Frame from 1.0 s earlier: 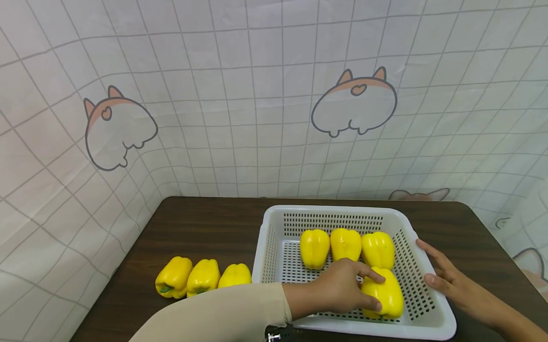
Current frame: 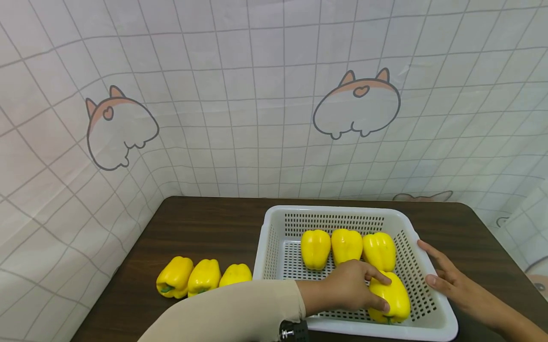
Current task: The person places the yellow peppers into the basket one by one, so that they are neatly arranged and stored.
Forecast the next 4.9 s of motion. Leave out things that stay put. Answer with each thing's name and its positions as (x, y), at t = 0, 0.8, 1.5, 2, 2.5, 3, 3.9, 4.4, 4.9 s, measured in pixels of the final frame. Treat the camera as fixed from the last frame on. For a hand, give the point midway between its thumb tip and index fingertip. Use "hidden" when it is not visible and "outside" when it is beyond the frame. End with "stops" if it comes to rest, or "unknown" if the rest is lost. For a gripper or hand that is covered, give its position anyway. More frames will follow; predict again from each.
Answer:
left hand: (384, 292) (386, 292) (387, 289) (385, 287) (374, 281) (351, 268) (305, 257) (280, 252) (251, 248)

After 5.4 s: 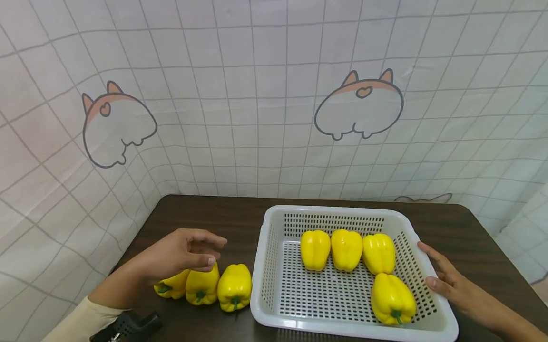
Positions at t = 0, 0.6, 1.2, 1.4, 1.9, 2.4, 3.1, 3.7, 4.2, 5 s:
yellow bell pepper: (171, 284) (171, 284) (171, 284) (171, 284) (174, 278) (172, 276) (173, 263) (193, 257) (217, 254) (245, 252)
left hand: (222, 250) (194, 246) (181, 252) (180, 256) (179, 263) (177, 262) (175, 249) (190, 239) (209, 234) (236, 233)

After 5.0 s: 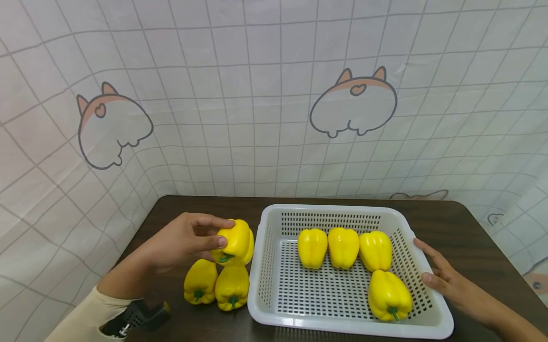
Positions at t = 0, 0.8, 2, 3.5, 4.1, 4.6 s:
yellow bell pepper: (233, 243) (258, 249) (296, 263) (328, 278) (344, 284) (352, 288)
left hand: (232, 232) (258, 239) (298, 252) (331, 266) (346, 272) (355, 277)

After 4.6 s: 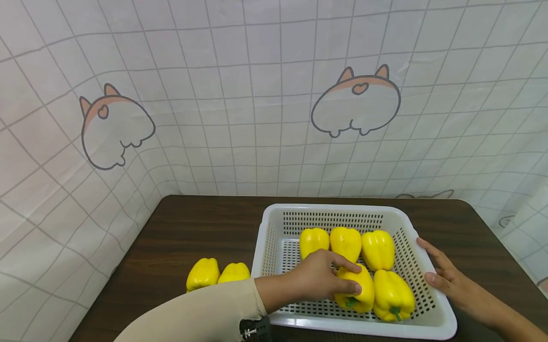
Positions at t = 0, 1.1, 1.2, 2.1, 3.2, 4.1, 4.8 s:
left hand: (357, 278) (355, 281) (355, 281) (356, 282) (355, 282) (332, 268) (301, 260)

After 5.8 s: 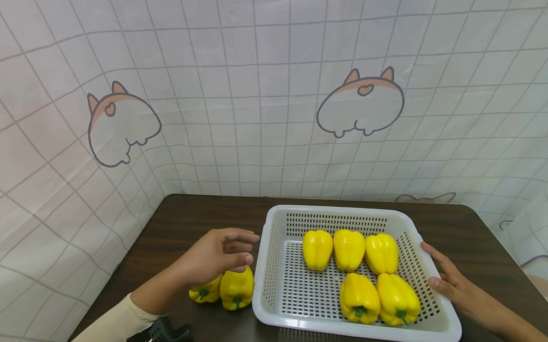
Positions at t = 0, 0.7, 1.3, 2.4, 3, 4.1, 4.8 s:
yellow bell pepper: (205, 291) (205, 291) (205, 291) (204, 275) (206, 259) (230, 249) (253, 252)
left hand: (255, 245) (215, 244) (204, 258) (205, 260) (205, 247) (227, 241) (249, 244)

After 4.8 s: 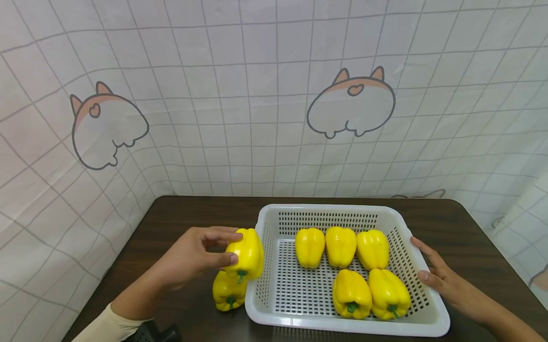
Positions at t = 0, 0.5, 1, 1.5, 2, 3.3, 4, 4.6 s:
yellow bell pepper: (244, 254) (260, 256) (279, 264) (288, 268) (297, 273) (311, 283) (314, 288) (316, 291)
left hand: (241, 245) (257, 246) (276, 253) (286, 257) (297, 262) (314, 273) (316, 276) (318, 280)

